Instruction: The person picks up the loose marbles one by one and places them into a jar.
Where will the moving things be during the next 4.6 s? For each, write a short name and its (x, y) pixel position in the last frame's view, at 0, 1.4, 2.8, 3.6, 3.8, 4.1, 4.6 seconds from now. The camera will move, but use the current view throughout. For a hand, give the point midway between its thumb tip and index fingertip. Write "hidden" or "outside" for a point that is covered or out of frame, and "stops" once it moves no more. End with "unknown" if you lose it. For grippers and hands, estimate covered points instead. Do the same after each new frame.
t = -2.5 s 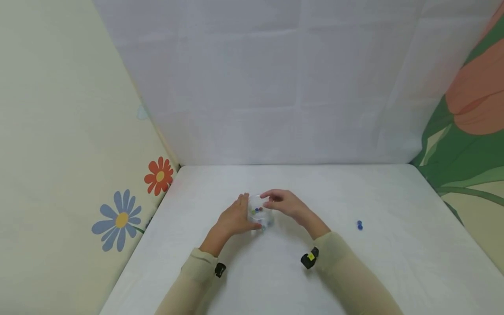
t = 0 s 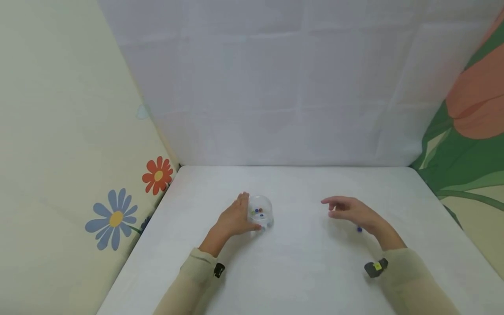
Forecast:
blue glass marble: hidden (359, 225) (358, 225) (361, 222) (358, 217) (353, 214) (343, 209)

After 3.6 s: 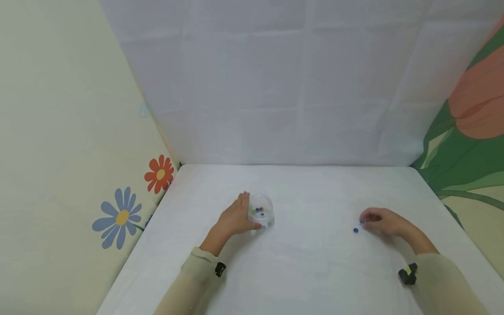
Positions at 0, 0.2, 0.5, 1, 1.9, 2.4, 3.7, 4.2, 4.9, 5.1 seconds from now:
blue glass marble: (362, 221) (359, 216) (355, 213) (345, 208) (324, 203) (313, 201) (282, 200) (270, 202) hidden hidden
right hand: (354, 223) (350, 219) (344, 215) (336, 210) (315, 204) (304, 201) (272, 202) (262, 204) stops

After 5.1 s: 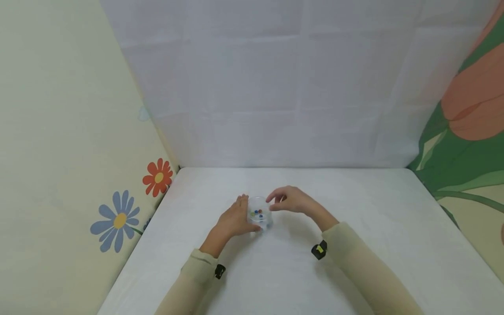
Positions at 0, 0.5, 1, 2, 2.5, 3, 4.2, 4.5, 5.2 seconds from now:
right hand: (261, 205) (279, 203) (295, 203) (328, 212) (338, 222) (341, 229) (344, 233) (344, 233) (342, 229)

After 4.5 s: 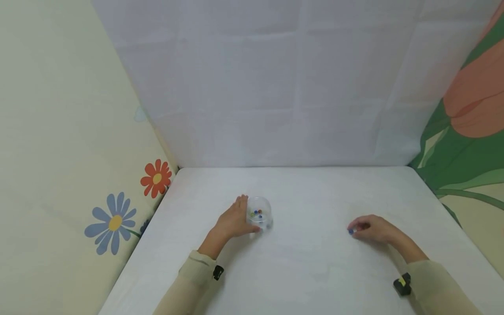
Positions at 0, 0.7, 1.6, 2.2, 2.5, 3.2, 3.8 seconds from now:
dark blue glass marble: (351, 231) (348, 227) (335, 214) (324, 208) (317, 206) (301, 202) (288, 201)
right hand: (343, 233) (340, 229) (326, 216) (315, 209) (307, 207) (292, 204) (280, 204)

